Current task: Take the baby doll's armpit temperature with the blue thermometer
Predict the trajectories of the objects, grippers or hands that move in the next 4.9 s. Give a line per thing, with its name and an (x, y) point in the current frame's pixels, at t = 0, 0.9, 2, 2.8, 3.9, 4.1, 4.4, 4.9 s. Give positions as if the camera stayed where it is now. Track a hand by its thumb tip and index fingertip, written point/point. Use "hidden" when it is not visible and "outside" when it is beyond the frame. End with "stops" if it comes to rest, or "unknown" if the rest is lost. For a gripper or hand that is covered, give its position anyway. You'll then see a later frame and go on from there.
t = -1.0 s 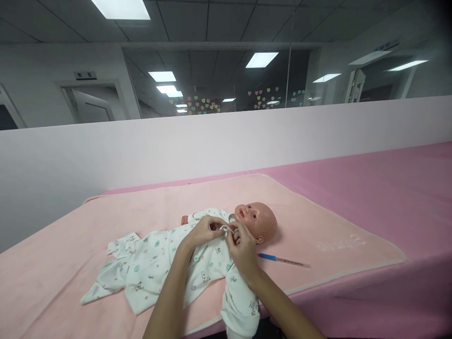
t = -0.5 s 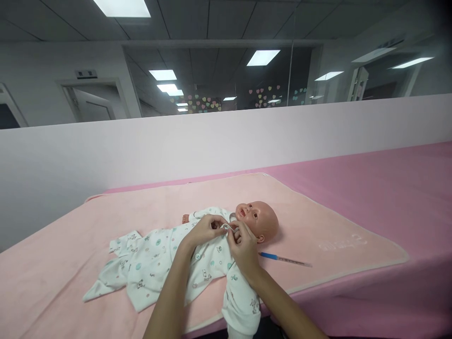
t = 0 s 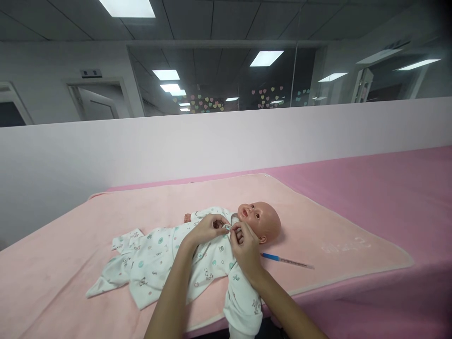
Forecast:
left hand: (232, 231)/(230, 230) (226, 229)/(231, 222) (209, 231)/(213, 230) (213, 248)/(210, 242) (212, 245)/(211, 241) (212, 245)/(211, 240) (212, 246)/(211, 241) (211, 245)/(208, 242)
right hand: (235, 231)/(232, 233) (233, 230)/(228, 227) (217, 234)/(213, 237) (218, 237)/(212, 240) (217, 237)/(212, 240) (217, 238)/(211, 239) (217, 238)/(210, 240) (214, 241)/(208, 239)

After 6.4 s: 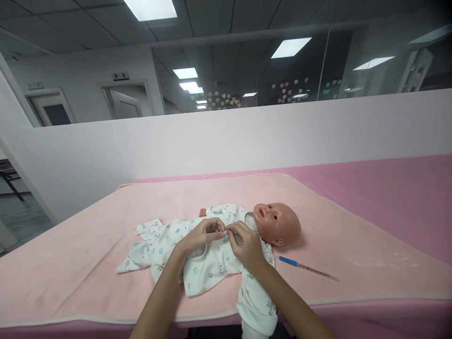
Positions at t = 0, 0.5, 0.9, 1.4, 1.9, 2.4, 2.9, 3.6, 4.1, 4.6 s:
left hand: (226, 235)/(224, 235) (227, 234)/(225, 231) (224, 238)/(225, 230) (202, 245)/(208, 240) (201, 244)/(208, 238) (201, 247)/(200, 257) (203, 244)/(205, 240) (203, 246)/(205, 242) (205, 247)/(207, 248) (203, 246)/(204, 248)
right hand: (232, 232)/(225, 233) (229, 239)/(222, 239) (230, 234)/(223, 234) (210, 250)/(208, 250) (214, 247)/(213, 246) (214, 245)/(208, 245) stops

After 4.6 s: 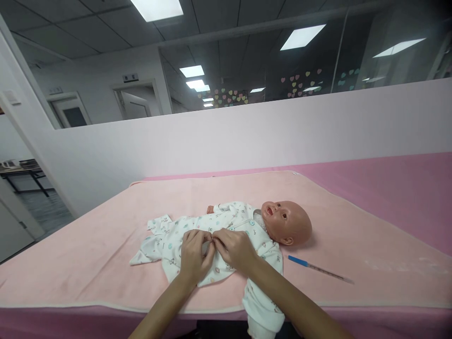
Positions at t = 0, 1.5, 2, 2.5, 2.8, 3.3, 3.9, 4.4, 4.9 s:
left hand: (210, 242)/(211, 244) (211, 241)/(215, 239) (211, 242)/(215, 240) (210, 240)/(215, 240) (210, 241)/(214, 239) (209, 240)/(216, 237) (207, 238)/(214, 235) (207, 242)/(211, 243) (211, 240)/(214, 238)

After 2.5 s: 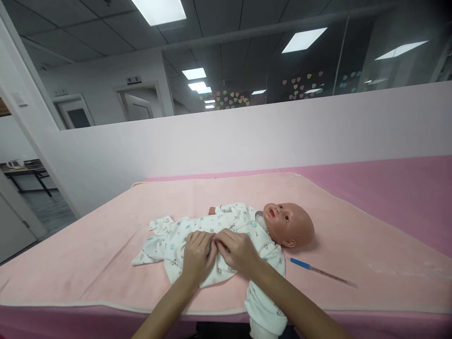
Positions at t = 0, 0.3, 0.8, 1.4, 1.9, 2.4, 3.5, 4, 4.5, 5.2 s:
blue-capped thermometer: (321, 271) (321, 271) (321, 271) (321, 271) (321, 271) (321, 271) hidden (320, 265) (337, 255) (367, 201)

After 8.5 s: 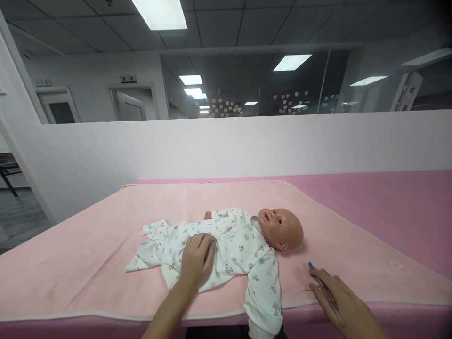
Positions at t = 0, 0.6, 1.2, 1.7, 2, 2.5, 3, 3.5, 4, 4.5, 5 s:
blue-capped thermometer: (325, 292) (316, 273) (308, 257) (303, 262) stops
left hand: (211, 245)/(216, 244) (211, 245)/(216, 245) (215, 231)/(218, 231) (251, 226)/(253, 228) (244, 225)/(247, 226) (247, 225)/(249, 224) (246, 226)/(249, 224) (246, 226)/(249, 225) (244, 224)/(246, 226) (235, 228)/(240, 226) (230, 237)/(232, 238)

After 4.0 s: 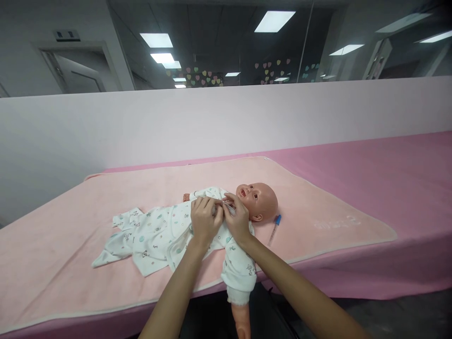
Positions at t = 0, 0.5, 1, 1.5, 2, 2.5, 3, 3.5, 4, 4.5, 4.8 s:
left hand: (219, 204)/(222, 205) (209, 209)/(214, 207) (204, 219)/(207, 220) (203, 215)/(208, 215) (202, 218)/(208, 221) (195, 223)/(198, 223) (188, 229)/(191, 231) (184, 232)/(188, 233) (185, 231)/(189, 233) stops
right hand: (227, 204)/(223, 197) (229, 203)/(221, 199) (213, 220)/(203, 219) (210, 218)/(204, 213) (211, 216)/(205, 219) (213, 219)/(205, 220) (195, 228)/(185, 229) (192, 234)/(186, 235) (191, 234)/(184, 234) (189, 230)/(189, 235) (190, 229)/(190, 231)

